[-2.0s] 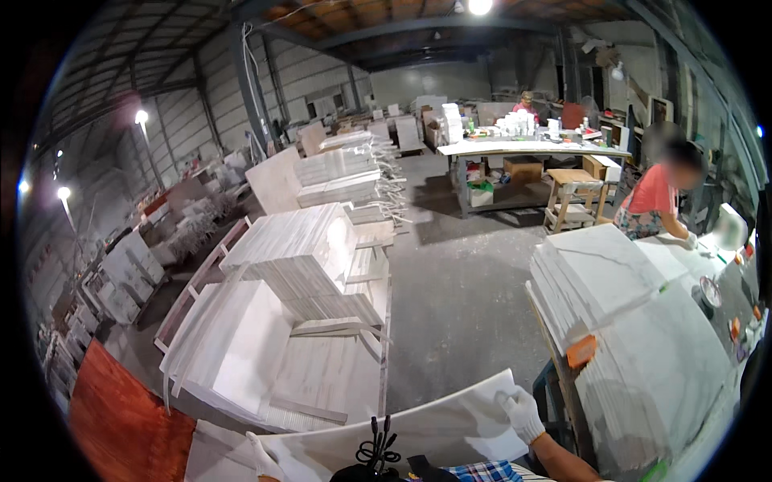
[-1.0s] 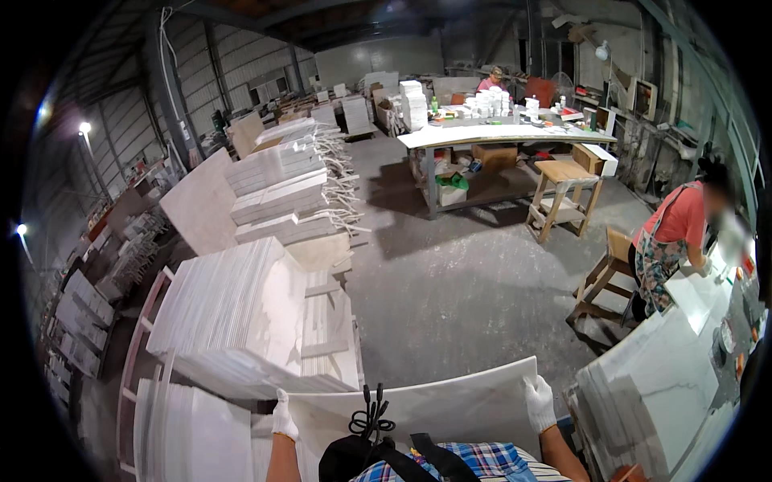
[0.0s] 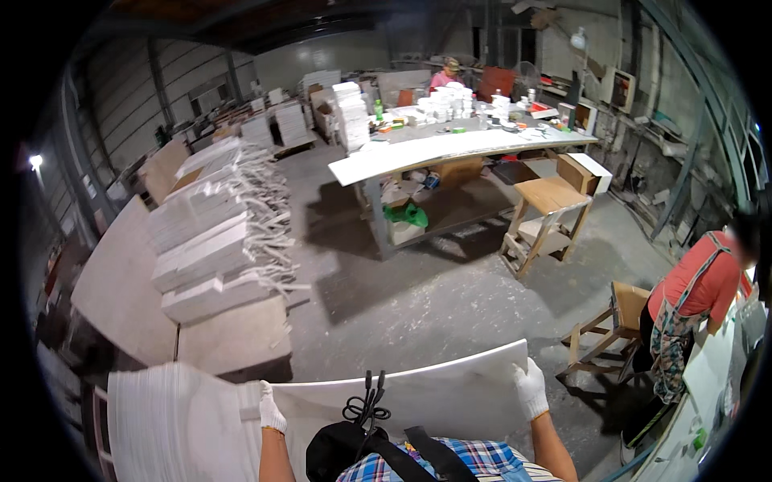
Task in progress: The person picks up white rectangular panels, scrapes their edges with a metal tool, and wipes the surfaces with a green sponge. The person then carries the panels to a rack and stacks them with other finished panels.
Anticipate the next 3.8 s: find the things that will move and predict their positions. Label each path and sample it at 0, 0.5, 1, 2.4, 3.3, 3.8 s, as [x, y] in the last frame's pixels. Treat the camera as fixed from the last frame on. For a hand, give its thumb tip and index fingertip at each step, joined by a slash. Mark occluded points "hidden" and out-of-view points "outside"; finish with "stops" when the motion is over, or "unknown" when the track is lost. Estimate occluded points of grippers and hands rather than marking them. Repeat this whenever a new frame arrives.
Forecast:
large white rectangular panel: [404, 398] [465, 301] [482, 240] [472, 169] stops
left hand: [261, 383]/[271, 387] [355, 275]/[367, 286] [384, 237]/[393, 248] [414, 203]/[415, 213] [428, 211]/[430, 219] [438, 208]/[441, 214]
right hand: [513, 368]/[515, 367] [553, 287]/[553, 293] [541, 209]/[542, 213] [489, 138]/[489, 142] [477, 135]/[481, 139] [481, 134]/[486, 138]

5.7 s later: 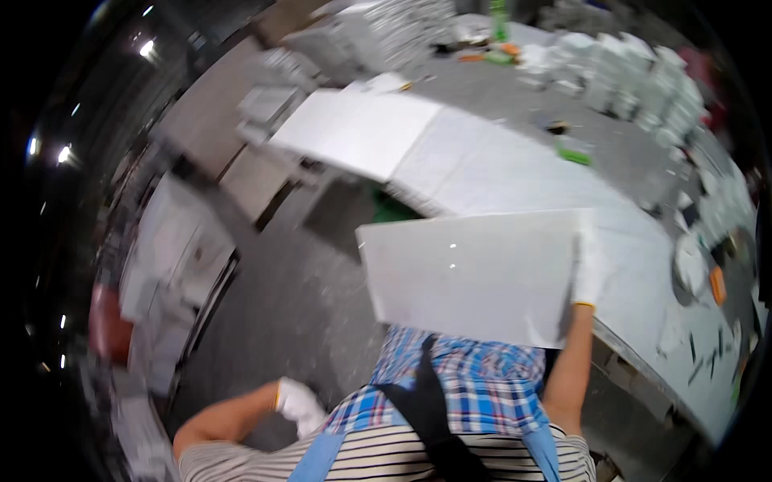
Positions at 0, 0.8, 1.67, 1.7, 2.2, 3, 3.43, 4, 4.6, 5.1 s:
large white rectangular panel: [473, 275] [490, 267] [532, 269] [531, 269] [531, 267] [523, 267] [514, 260] stops
flat metal scraper blade: hidden [694, 268] [694, 277] [695, 276] [691, 271] [692, 265] [641, 232] [610, 212] stops
left hand: [314, 434]/[319, 429] [584, 224]/[572, 222] [581, 220]/[567, 227] [581, 220]/[567, 227] [580, 220]/[567, 227] [582, 221]/[566, 227] [589, 221]/[567, 230] stops
right hand: [586, 232]/[588, 222] [572, 249]/[577, 258] [692, 287]/[691, 292] [692, 288]/[691, 292] [694, 282]/[686, 290] [692, 280]/[688, 283] [649, 248]/[643, 247] [622, 226]/[613, 227] stops

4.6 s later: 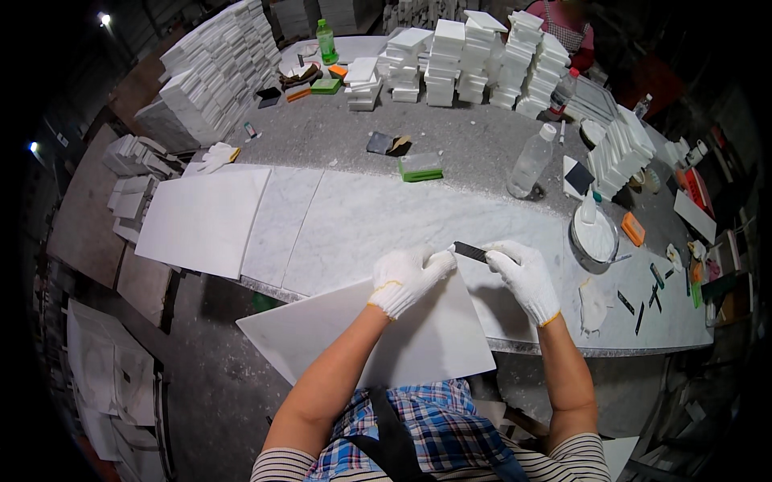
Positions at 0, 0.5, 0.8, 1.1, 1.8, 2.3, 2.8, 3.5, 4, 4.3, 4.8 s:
flat metal scraper blade: [472, 252] [473, 249] [482, 244] [559, 236] [595, 246] [586, 241] [477, 255] [510, 239] [607, 256] [599, 256] [599, 256]
right hand: [494, 255]/[485, 253] [495, 256]/[490, 251] [506, 250]/[500, 245] [568, 248]/[564, 244] [597, 253]/[592, 258] [590, 250]/[587, 247] [494, 261]/[487, 258] [525, 254]/[522, 250] [607, 259]/[607, 261] [608, 223]/[609, 225] [587, 200]/[595, 202]

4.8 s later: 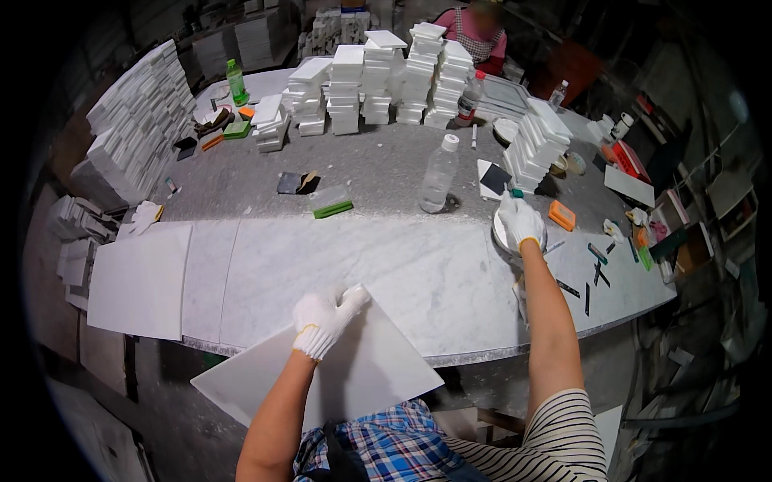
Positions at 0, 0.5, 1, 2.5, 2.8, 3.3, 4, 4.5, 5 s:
large white rectangular panel: [326, 365] [315, 370] [310, 372] [311, 372] [321, 372] [321, 370] [314, 370] stops
flat metal scraper blade: [521, 256] [521, 256] [521, 256] [521, 256] [521, 256] [524, 255] [527, 254] [494, 247] [407, 278]
small translucent glue bottle: [508, 204] [444, 241] [390, 279] [421, 253] [516, 214] [507, 208] [501, 214] stops
right hand: [505, 200]/[515, 200] [449, 253]/[450, 233] [409, 279]/[412, 260] [447, 245]/[445, 237] [525, 214]/[524, 212] [512, 213]/[517, 207] [534, 253]/[539, 249] [515, 248]/[518, 242] [440, 277]/[435, 275]

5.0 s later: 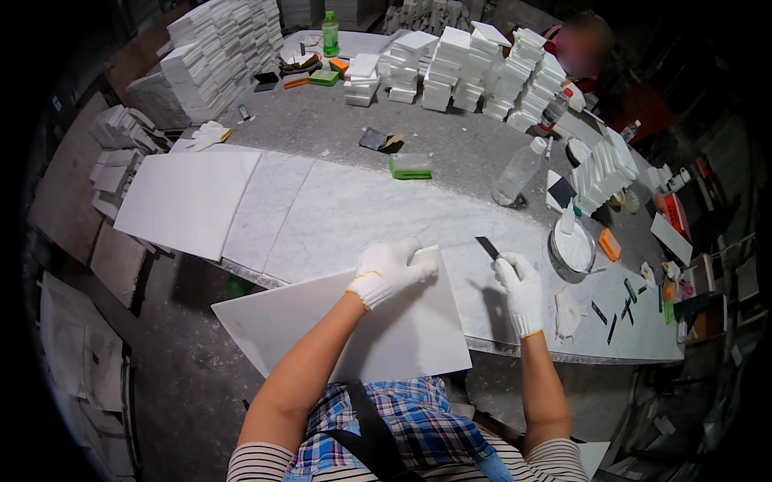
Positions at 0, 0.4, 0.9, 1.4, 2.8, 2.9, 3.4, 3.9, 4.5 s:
flat metal scraper blade: [489, 249] [443, 256] [479, 238] [573, 264] [497, 259] [477, 257] [479, 251] [551, 253] [454, 248]
left hand: [431, 263]/[418, 258] [431, 272]/[416, 258] [436, 271]/[414, 255] [427, 269]/[409, 261] [434, 269]/[413, 267] [430, 269]/[409, 265] [432, 269]/[409, 262] [429, 270]/[407, 265] [429, 268]/[401, 264]
right hand: [502, 263]/[496, 260] [459, 269]/[458, 263] [489, 253]/[484, 249] [579, 273]/[574, 270] [504, 267]/[497, 266] [484, 267]/[477, 266] [486, 259]/[480, 257] [546, 265]/[540, 266] [445, 271]/[447, 268]

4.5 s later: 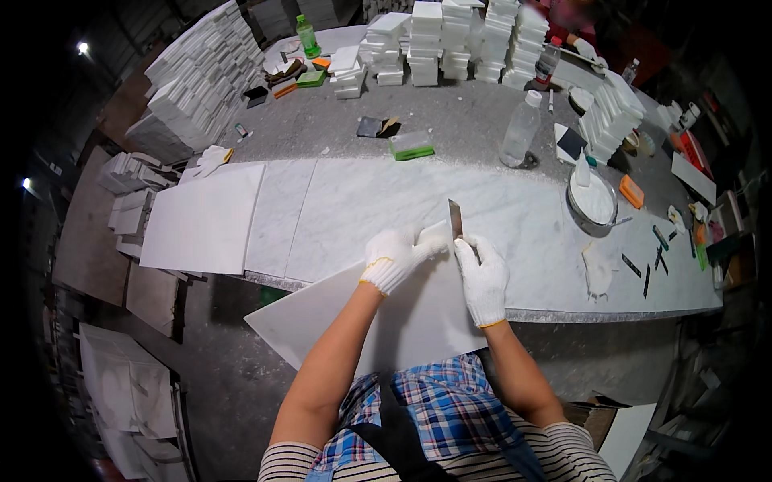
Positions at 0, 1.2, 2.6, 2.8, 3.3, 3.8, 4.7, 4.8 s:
flat metal scraper blade: [456, 221] [453, 215] [447, 221] [449, 223] [446, 221] [442, 210] [446, 224] [445, 221]
right hand: [461, 245]/[463, 241] [453, 239]/[457, 239] [462, 242]/[463, 232] [463, 242]/[464, 232] [460, 242]/[460, 231] [458, 233]/[456, 225] [460, 245]/[460, 234] [460, 243]/[459, 233]

